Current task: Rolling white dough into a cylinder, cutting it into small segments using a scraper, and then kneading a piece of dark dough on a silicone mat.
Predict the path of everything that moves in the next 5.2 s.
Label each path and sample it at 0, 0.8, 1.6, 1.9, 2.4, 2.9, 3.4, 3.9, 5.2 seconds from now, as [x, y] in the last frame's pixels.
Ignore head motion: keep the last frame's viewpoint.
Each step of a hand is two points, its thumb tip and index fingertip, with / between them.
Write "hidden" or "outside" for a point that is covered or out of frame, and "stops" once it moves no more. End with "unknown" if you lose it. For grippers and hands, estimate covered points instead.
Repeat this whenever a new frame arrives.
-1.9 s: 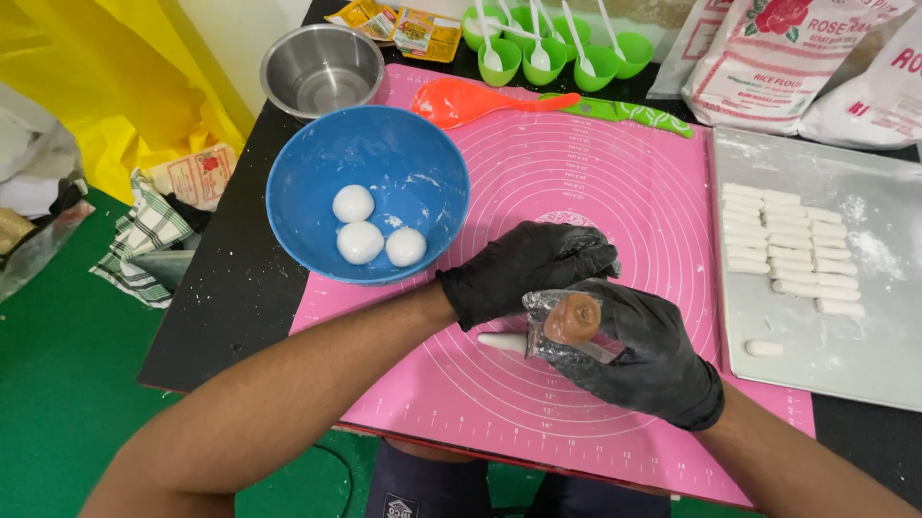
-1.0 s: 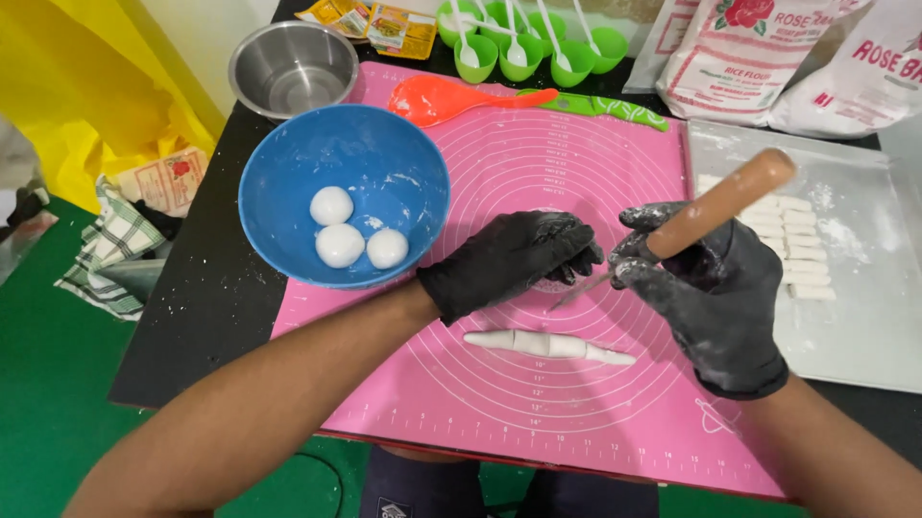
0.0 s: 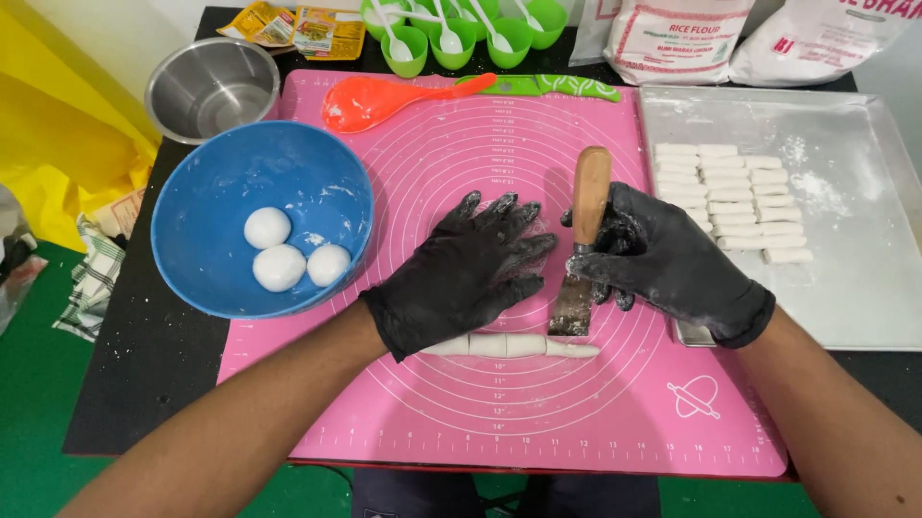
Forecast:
metal scraper with wooden handle: [583, 248] [576, 260] [571, 289] [582, 304] [619, 209] [611, 226] [590, 273] [659, 165] [638, 143]
small white dough segment: [572, 350] [572, 354] [575, 380] [598, 400] [592, 301] [589, 317] [593, 367] [607, 250] [580, 225]
left hand: [532, 284]/[550, 243] [535, 288]/[552, 234] [531, 292]/[553, 250] [534, 292]/[549, 245] [530, 280]/[550, 242] [530, 279]/[550, 244] [529, 284]/[547, 242] [529, 282]/[549, 242] [521, 265]/[529, 215]
right hand: [577, 263]/[573, 227] [572, 278]/[565, 237] [569, 305]/[563, 276] [581, 321]/[556, 280] [615, 231]/[611, 199] [614, 244]/[599, 216] [594, 291]/[578, 260] [646, 185]/[654, 166] [631, 164]/[635, 150]

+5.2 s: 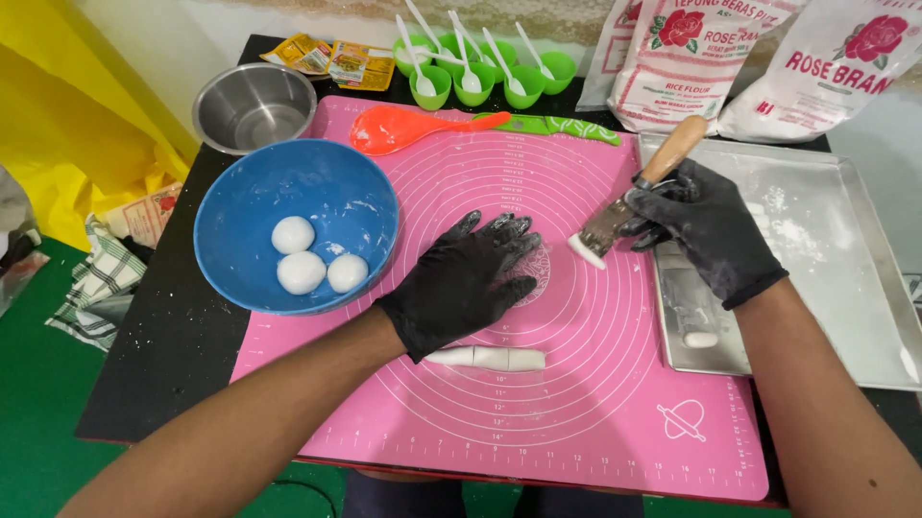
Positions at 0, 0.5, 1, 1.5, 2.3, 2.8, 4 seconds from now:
metal scraper with wooden handle: [641, 183] [655, 183] [604, 176] [624, 156] [553, 166] [619, 118] [481, 231]
small white dough segment: [586, 252] [592, 252] [561, 251] [572, 225] [512, 238] [555, 175] [471, 318]
left hand: [531, 285]/[540, 240] [503, 246]/[513, 202] [505, 241]/[507, 199] [504, 240]/[505, 194] [493, 197]/[481, 162] [470, 209]/[478, 164] [439, 203]/[442, 175]
right hand: [634, 200]/[638, 189] [651, 203]/[651, 192] [598, 196]/[601, 173] [613, 175]/[622, 152] [541, 182]/[548, 153] [597, 126]/[611, 110] [482, 248]/[471, 220]

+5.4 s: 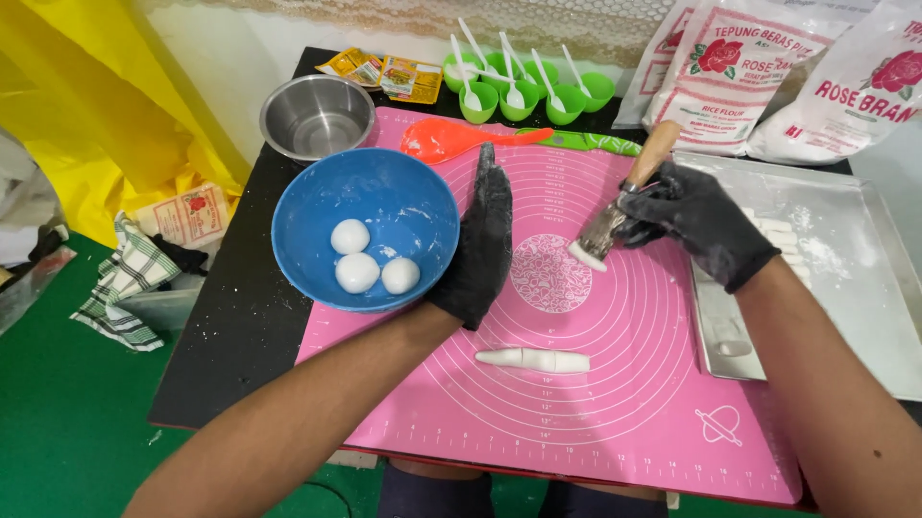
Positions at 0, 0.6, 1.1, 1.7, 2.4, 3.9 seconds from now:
metal scraper with wooden handle: [631, 186] [672, 186] [635, 309] [625, 330] [641, 315] [623, 316]
small white dough segment: [588, 258] [617, 250] [622, 391] [593, 409] [596, 397] [587, 404]
left hand: [490, 221]/[502, 186] [490, 219]/[497, 176] [493, 218]/[502, 177] [489, 218]/[506, 181] [481, 214]/[507, 188] [551, 208]/[550, 172]
right hand: [625, 205]/[624, 194] [664, 201]/[666, 192] [640, 324]/[632, 310] [625, 351]/[619, 324] [640, 336]/[633, 322] [627, 332]/[612, 308]

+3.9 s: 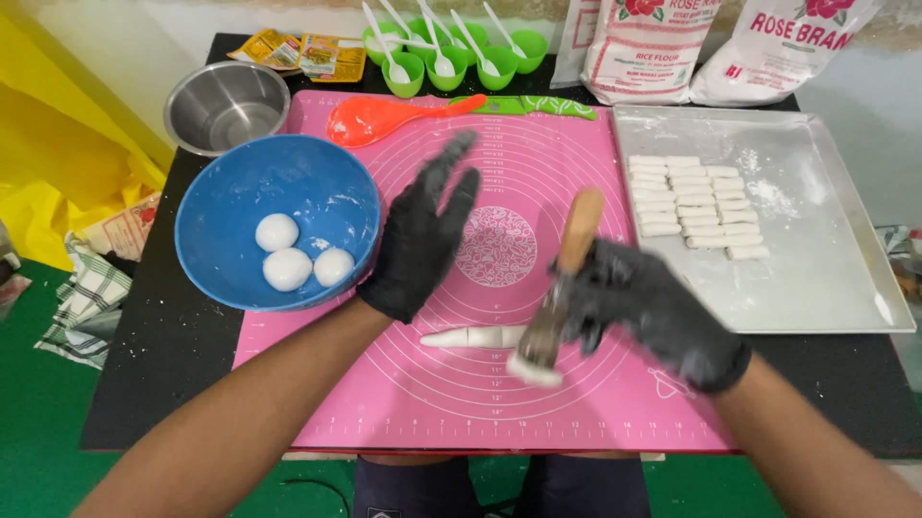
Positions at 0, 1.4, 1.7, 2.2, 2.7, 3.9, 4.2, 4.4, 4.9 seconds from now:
metal scraper with wooden handle: [565, 279] [561, 206] [555, 211] [549, 215] [557, 209] [588, 162] [590, 170] stops
small white dough segment: [534, 373] [515, 212] [514, 213] [510, 213] [517, 215] [520, 211] stops
left hand: [476, 174]/[473, 136] [493, 184]/[524, 219] [492, 186]/[523, 219] [490, 183]/[518, 211] [491, 179]/[525, 224] [506, 198]/[525, 209] [505, 203]/[525, 210] [504, 202]/[524, 208] [517, 216]/[525, 209]
right hand: [568, 295]/[554, 272] [567, 204]/[607, 199] [572, 205]/[605, 199] [575, 206]/[597, 198] [586, 208]/[598, 199] [589, 171]/[602, 143] [593, 172]/[600, 144] [589, 175]/[596, 153] [593, 185]/[599, 163]

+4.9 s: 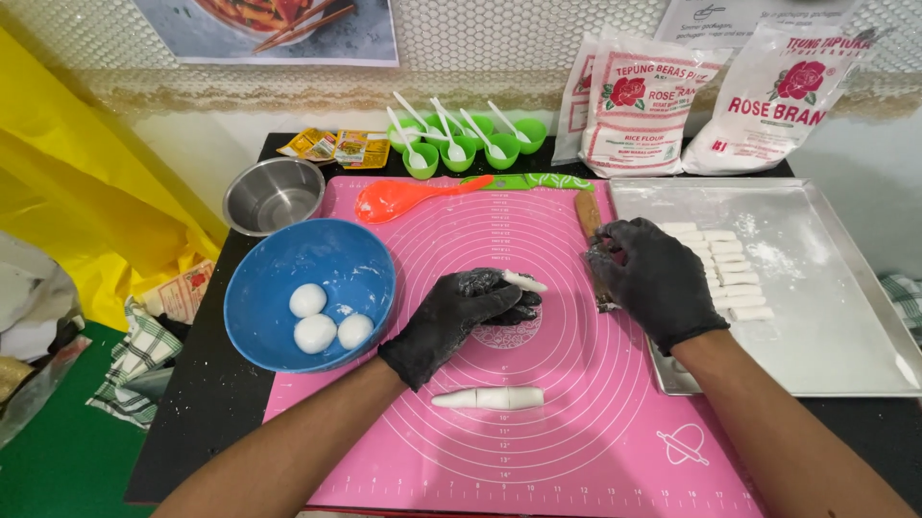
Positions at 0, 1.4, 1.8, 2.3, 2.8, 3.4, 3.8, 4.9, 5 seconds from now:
small white dough segment: [524, 282] [529, 288] [530, 277] [535, 283] [540, 286] [541, 294] [539, 293] stops
right hand: [595, 258]/[601, 237] [534, 305]/[540, 279] [540, 287]/[545, 269] [540, 294]/[549, 266] [538, 292]/[542, 269] [533, 302]/[537, 278] [540, 301]/[541, 284] [540, 294]/[543, 273] [539, 296]/[545, 276]

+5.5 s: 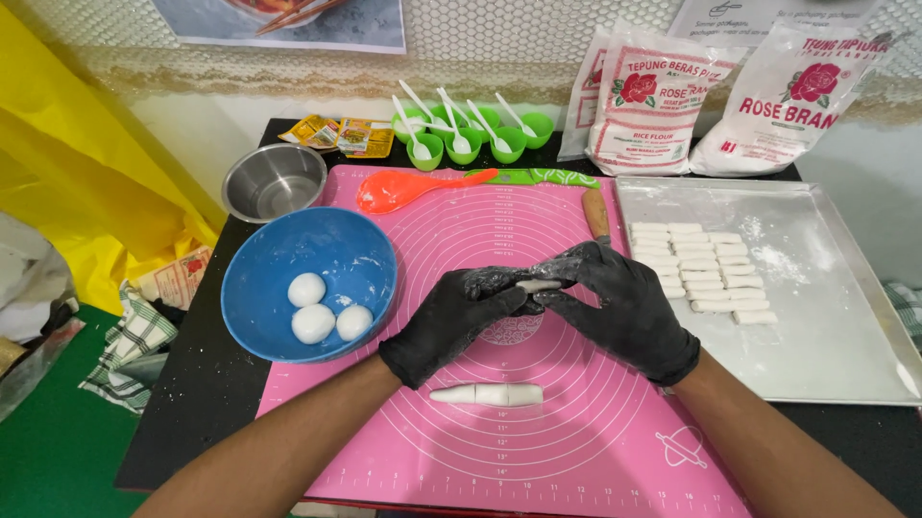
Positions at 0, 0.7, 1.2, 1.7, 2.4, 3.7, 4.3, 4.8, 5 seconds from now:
small white dough segment: [539, 285] [522, 279] [520, 286] [523, 286] [544, 289] [538, 288] [543, 278] [531, 280] [533, 286]
left hand: [527, 296]/[537, 282] [522, 277]/[530, 272] [526, 294]/[527, 280] [528, 290]/[533, 284] [524, 290]/[539, 291] [524, 288]/[535, 288] [531, 283]/[548, 293] [528, 286]/[536, 286] [532, 299]/[539, 296]
right hand: [545, 292]/[551, 272] [540, 290]/[543, 271] [532, 299]/[536, 277] [533, 304]/[535, 274] [539, 299]/[544, 271] [541, 298]/[542, 275] [541, 285]/[545, 264] [533, 299]/[536, 260] [529, 297]/[537, 268]

